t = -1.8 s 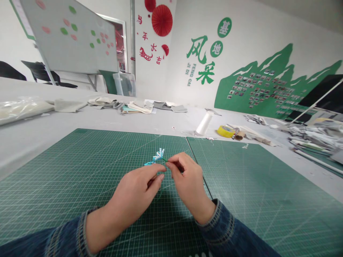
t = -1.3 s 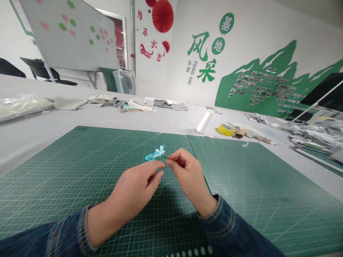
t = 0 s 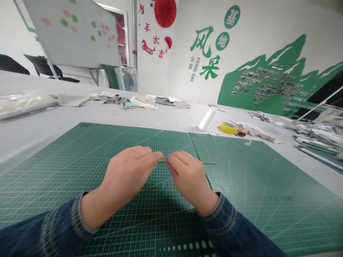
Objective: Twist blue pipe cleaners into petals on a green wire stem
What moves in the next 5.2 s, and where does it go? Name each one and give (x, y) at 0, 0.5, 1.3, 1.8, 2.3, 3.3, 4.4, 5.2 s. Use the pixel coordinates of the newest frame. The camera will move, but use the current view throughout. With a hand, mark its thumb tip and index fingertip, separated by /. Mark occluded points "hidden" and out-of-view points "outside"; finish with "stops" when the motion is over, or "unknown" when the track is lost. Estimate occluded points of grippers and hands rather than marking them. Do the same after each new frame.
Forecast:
blue and white flower on a green wire stem: (162, 161) (156, 162) (173, 145) (174, 145) (171, 146) (151, 169) (167, 148) (152, 168)
left hand: (157, 158)/(161, 158) (159, 159)/(161, 164) (166, 169)/(172, 167) (163, 168)/(168, 166) (164, 171)/(169, 168) (153, 156)/(158, 155) (165, 167)/(169, 171) (155, 159)/(160, 158)
right hand: (170, 162)/(165, 168) (164, 165)/(166, 167) (175, 152)/(175, 151) (176, 151)/(177, 152) (174, 153)/(175, 153) (165, 164)/(159, 169) (173, 155)/(174, 156) (165, 164)/(162, 170)

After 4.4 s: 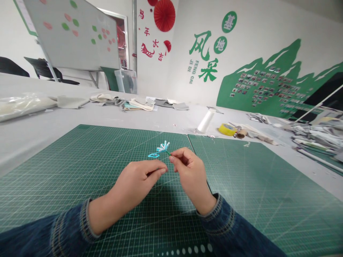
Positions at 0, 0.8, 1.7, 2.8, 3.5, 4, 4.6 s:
blue and white flower on a green wire stem: (166, 150) (151, 171) (166, 149) (154, 163) (163, 153) (147, 175) (168, 147)
left hand: (163, 169)/(168, 173) (153, 162)/(158, 160) (163, 166)/(167, 170) (154, 156)/(155, 161) (155, 171)/(160, 172) (152, 157)/(156, 160) (163, 165)/(167, 172)
right hand: (171, 157)/(172, 158) (163, 166)/(160, 172) (169, 157)/(172, 158) (161, 169)/(164, 170) (170, 159)/(169, 161) (160, 170)/(157, 175) (171, 157)/(173, 157)

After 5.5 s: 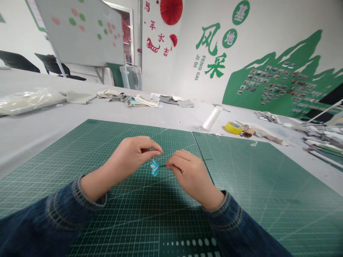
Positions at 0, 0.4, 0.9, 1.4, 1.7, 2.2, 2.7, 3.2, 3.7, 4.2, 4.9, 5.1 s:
blue and white flower on a green wire stem: (157, 167) (159, 161) (172, 145) (175, 145) (177, 144) (182, 139) (181, 141) (179, 142) (162, 162) (158, 164) (175, 146) (170, 151)
left hand: (159, 152)/(161, 154) (165, 158)/(164, 160) (171, 162)/(170, 164) (165, 152)/(169, 156) (168, 159)/(167, 167) (165, 149)/(167, 159) (170, 156)/(170, 162) (168, 165)/(174, 166) (155, 155)/(165, 153) (155, 148)/(161, 149) (166, 165)/(164, 176) (154, 155)/(149, 158)
right hand: (169, 162)/(166, 169) (167, 164)/(169, 165) (181, 152)/(179, 151) (183, 150)/(181, 150) (181, 151)/(181, 149) (187, 148)/(187, 146) (187, 148)/(186, 147) (186, 150)/(184, 149) (175, 158)/(169, 164) (172, 161)/(168, 166) (187, 151)/(181, 151) (183, 154)/(177, 155)

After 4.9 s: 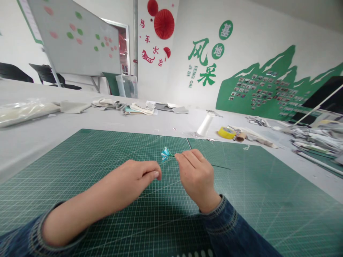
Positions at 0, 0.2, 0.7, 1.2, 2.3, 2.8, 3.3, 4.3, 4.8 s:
blue and white flower on a green wire stem: (168, 155) (163, 160) (162, 161) (159, 165) (186, 143) (188, 141) (182, 144) (177, 148) (167, 154)
left hand: (159, 175)/(157, 185) (147, 164)/(143, 168) (147, 157)/(151, 151) (151, 157)/(149, 161) (148, 158)/(148, 161) (124, 160)/(124, 160) unknown
right hand: (180, 159)/(174, 160) (175, 162)/(170, 164) (173, 164)/(168, 166) (170, 167)/(166, 169) (197, 149)/(192, 151) (194, 148)/(194, 147) (188, 151)/(188, 150) (180, 155)/(181, 155) (174, 160)/(173, 160)

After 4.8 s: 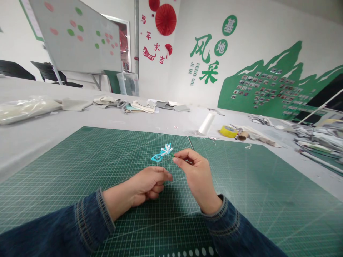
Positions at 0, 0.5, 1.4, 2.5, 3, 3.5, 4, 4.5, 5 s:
blue and white flower on a green wire stem: (168, 152) (171, 150) (174, 149) (169, 151) (173, 149) (176, 147) (176, 147) (179, 146) (173, 150)
left hand: (173, 176)/(169, 178) (174, 183)/(162, 188) (154, 159)/(155, 156) (163, 163)/(165, 173) (175, 182)/(170, 188) (168, 183)/(167, 187) (145, 157)/(151, 152) (134, 147)/(136, 144) (159, 148)/(166, 149)
right hand: (175, 158)/(174, 158) (178, 157)/(177, 158) (180, 155)/(180, 155) (175, 157)/(176, 158) (180, 155)/(180, 156) (183, 154)/(182, 154) (182, 153)/(182, 154) (184, 153)/(184, 152) (177, 158)/(177, 156)

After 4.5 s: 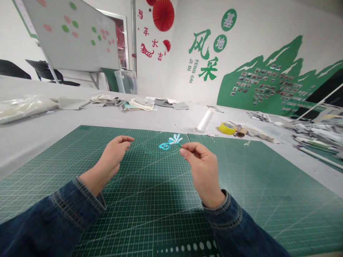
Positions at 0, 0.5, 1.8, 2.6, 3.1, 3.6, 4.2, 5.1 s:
blue and white flower on a green wire stem: (176, 142) (170, 147) (180, 141) (162, 158) (162, 156) (166, 151) (167, 157) (164, 140)
left hand: (132, 145)/(134, 141) (157, 145)/(164, 145) (162, 156)/(166, 165) (149, 157)/(158, 156) (145, 153)/(153, 151) (148, 158)/(157, 158) (149, 160)/(155, 160) (154, 158)/(159, 164)
right hand: (182, 150)/(182, 148) (174, 154)/(174, 153) (184, 148)/(184, 147) (172, 160)/(168, 161) (172, 159)/(169, 160) (177, 158)/(171, 157) (176, 164)/(172, 173) (166, 149)/(168, 147)

